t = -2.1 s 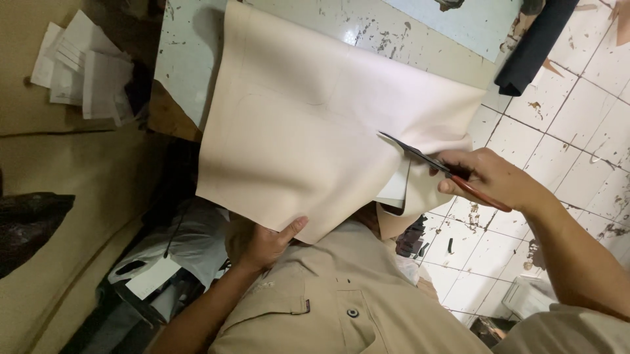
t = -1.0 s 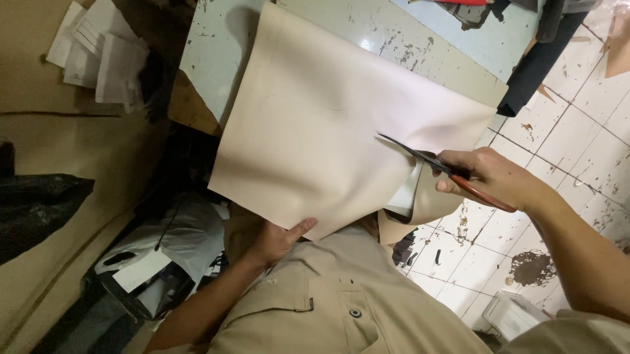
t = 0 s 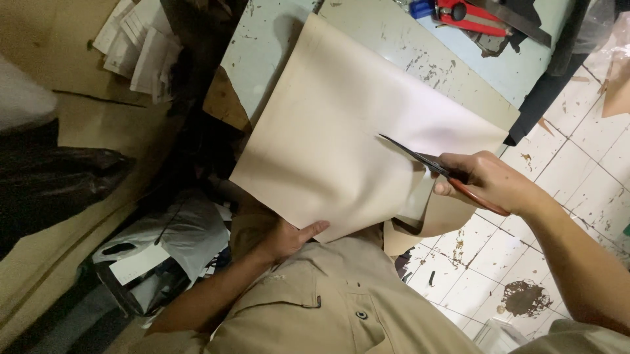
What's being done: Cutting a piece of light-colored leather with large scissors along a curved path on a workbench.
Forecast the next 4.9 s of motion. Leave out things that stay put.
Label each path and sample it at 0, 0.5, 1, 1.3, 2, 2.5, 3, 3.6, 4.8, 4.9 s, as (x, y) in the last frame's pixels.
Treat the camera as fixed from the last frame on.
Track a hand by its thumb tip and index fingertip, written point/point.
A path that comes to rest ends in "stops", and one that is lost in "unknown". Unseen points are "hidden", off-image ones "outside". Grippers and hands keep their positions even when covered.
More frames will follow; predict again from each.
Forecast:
large scissors with red-brown handles: (442, 171) (428, 166) (413, 157) (409, 155) (396, 145) (393, 145) (390, 145) (381, 140) stops
large cream leather sheet: (359, 133) (359, 133) (359, 132) (359, 132) (361, 132) (361, 132) (362, 131) (364, 132) (373, 134) (372, 134)
left hand: (326, 223)/(323, 204) (325, 225)/(319, 199) (307, 208)/(292, 181) (307, 211)/(298, 183) (309, 210)/(306, 198) (309, 208)/(305, 193) (310, 212)/(307, 194) (308, 210)/(307, 195) (300, 121)/(286, 98) (306, 115)/(290, 94)
right hand: (433, 188)/(451, 185) (420, 177)/(427, 183) (403, 167)/(410, 171) (399, 167)/(413, 171) (382, 157)/(390, 155) (380, 155)/(388, 156) (372, 157)/(378, 156) (364, 152)/(377, 152) (361, 160)/(365, 154) (361, 159)/(364, 153)

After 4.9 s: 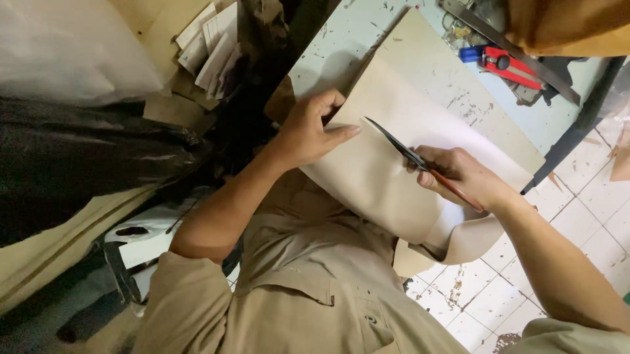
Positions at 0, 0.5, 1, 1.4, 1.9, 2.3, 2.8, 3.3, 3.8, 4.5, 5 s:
large scissors with red-brown handles: (421, 164) (419, 163) (409, 158) (406, 155) (399, 149) (418, 183) (511, 207) (499, 219) (477, 215) (492, 217) (481, 215)
large cream leather sheet: (409, 155) (412, 154) (415, 148) (417, 142) (507, 190) stops
smaller curved cream leather piece: hidden hidden hidden hidden (368, 193) (366, 221) (411, 176) (406, 214) (423, 182) (419, 179) (411, 191)
left hand: (357, 128)/(346, 108) (356, 129)/(362, 90) (362, 133)/(368, 91) (360, 133)/(363, 91) (353, 146)/(352, 95) (336, 241)/(361, 188) (359, 168)/(371, 141) (404, 181)/(401, 175) (416, 161)/(401, 166) (388, 164)/(379, 160) (397, 178)/(390, 174)
right hand: (404, 174)/(404, 170) (401, 175)/(406, 172) (392, 174)/(398, 166) (387, 169)/(399, 165) (385, 164)/(392, 157) (379, 212)/(393, 187) (472, 198)/(488, 188) (479, 222)/(473, 211) (453, 216)/(452, 209) (457, 207)/(462, 211) (462, 218)/(455, 214)

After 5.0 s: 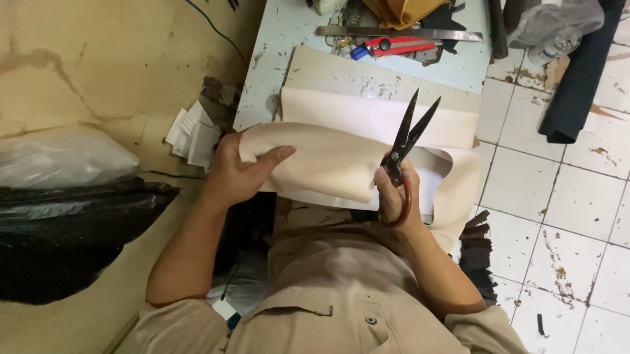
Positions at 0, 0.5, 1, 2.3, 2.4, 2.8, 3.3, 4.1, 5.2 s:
large scissors with red-brown handles: (397, 157) (376, 196) (380, 194) (381, 214) (381, 211) (385, 212) (384, 210) (386, 206) (388, 202)
smaller curved cream leather piece: (315, 159) (305, 154) (307, 157) (299, 168) (301, 170) (297, 169) (305, 176) (310, 170) (320, 173)
left hand: (283, 151)/(282, 152) (272, 147)/(264, 152) (269, 151)/(263, 156) (273, 141)/(281, 136) (280, 142)/(284, 143) (286, 141)/(284, 146) (296, 142)/(294, 153) (314, 140)/(310, 152) (332, 150)/(316, 153)
right hand: (379, 166)/(379, 167) (380, 213)/(354, 202) (382, 211)/(362, 207) (381, 237)/(368, 218) (380, 234)/(370, 221) (384, 233)/(372, 217) (383, 233)/(378, 225) (384, 226)/(380, 221) (384, 223)/(383, 221)

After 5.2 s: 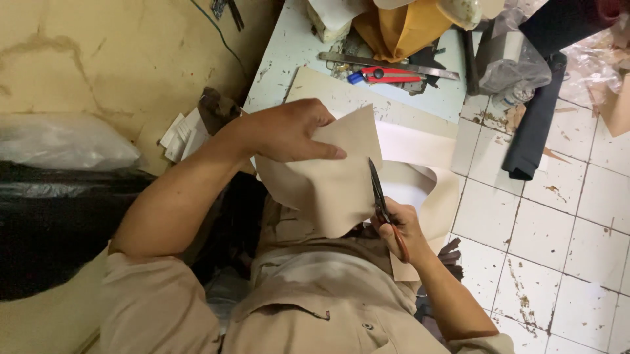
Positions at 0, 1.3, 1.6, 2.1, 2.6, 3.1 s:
smaller curved cream leather piece: (327, 175) (337, 164) (328, 168) (327, 177) (325, 179) (323, 187)
left hand: (340, 154)/(324, 157) (342, 136)/(329, 146) (334, 138)/(319, 145) (340, 147)/(321, 154) (344, 152)/(328, 163) (349, 161)/(332, 167)
right hand: (381, 226)/(377, 228) (377, 210)/(371, 212) (376, 214)/(370, 216) (377, 219)/(373, 223) (375, 218)/(369, 221) (380, 221)/(367, 212)

